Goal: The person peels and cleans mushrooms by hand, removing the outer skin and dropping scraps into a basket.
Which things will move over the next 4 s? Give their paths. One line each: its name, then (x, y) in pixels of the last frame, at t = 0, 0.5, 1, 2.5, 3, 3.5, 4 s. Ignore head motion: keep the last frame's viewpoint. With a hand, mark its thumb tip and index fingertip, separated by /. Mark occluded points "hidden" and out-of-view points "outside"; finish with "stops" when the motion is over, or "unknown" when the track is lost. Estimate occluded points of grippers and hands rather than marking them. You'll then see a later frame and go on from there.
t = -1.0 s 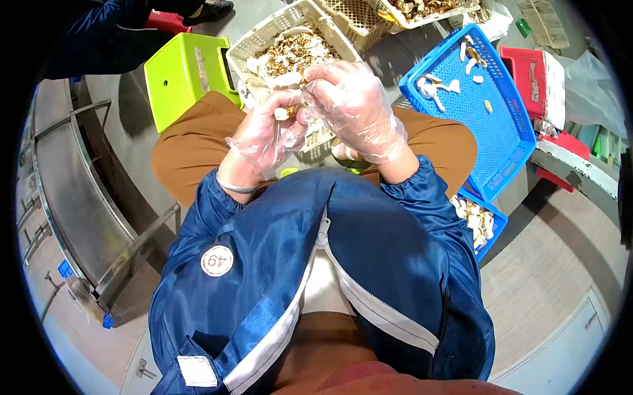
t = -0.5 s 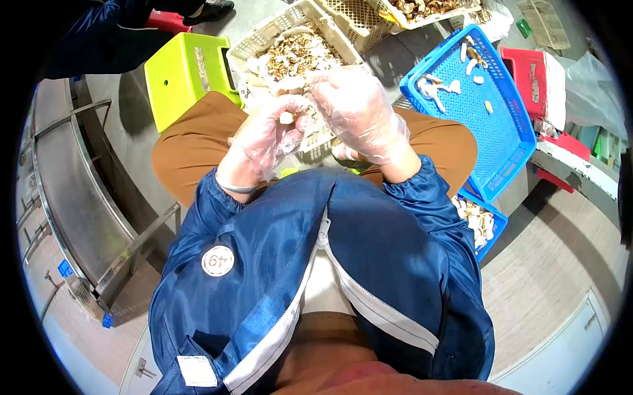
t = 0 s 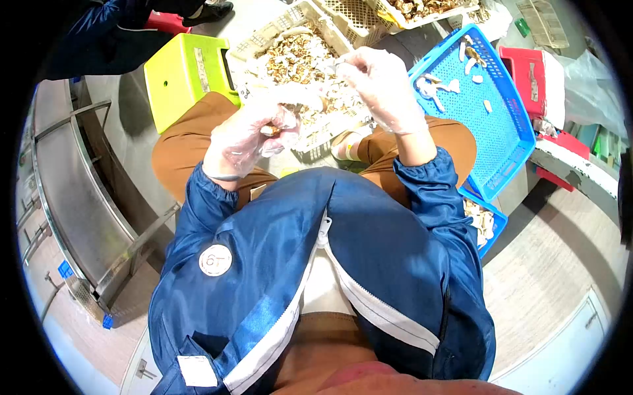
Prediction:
white-capped mushroom with brown stem: (282, 105) (286, 88) (297, 92) (259, 98) (255, 103) (264, 106) (260, 125)
small metal blade: hidden (308, 94) hidden (290, 106) (286, 104) (282, 102) hidden
left hand: (285, 116)/(308, 110) (291, 97)/(296, 62) (298, 105)/(305, 67) (262, 111)/(278, 95) (261, 113)/(274, 101) (265, 110)/(282, 108) (255, 136)/(274, 138)
right hand: (339, 70)/(344, 69) (318, 102)/(321, 92) (322, 93)/(326, 88) (300, 109)/(302, 113) (289, 111)/(300, 105) (296, 111)/(297, 106) (298, 147)/(295, 136)

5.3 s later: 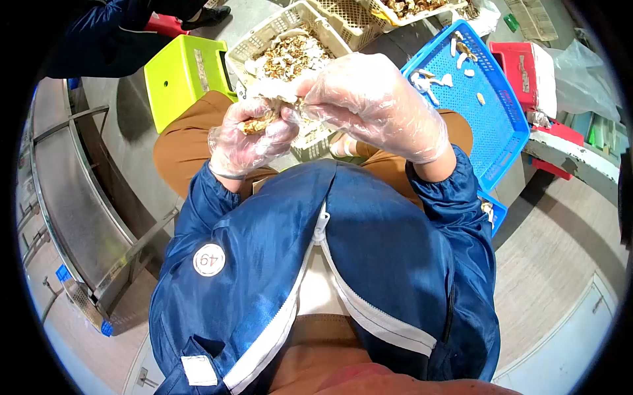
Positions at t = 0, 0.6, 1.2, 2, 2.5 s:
white-capped mushroom with brown stem: (271, 100) (274, 109) (287, 60) (292, 76) (294, 78)
small metal blade: hidden hidden (319, 74) (307, 80) (304, 77)
left hand: (256, 103)/(285, 112) (256, 121)/(289, 122) (290, 81)/(285, 47) (262, 63)/(288, 51) (273, 68)/(289, 52)
right hand: (314, 112)/(314, 102) (321, 88)/(320, 82) (337, 70)/(323, 69) (316, 91)/(317, 81) (313, 89)/(315, 81)

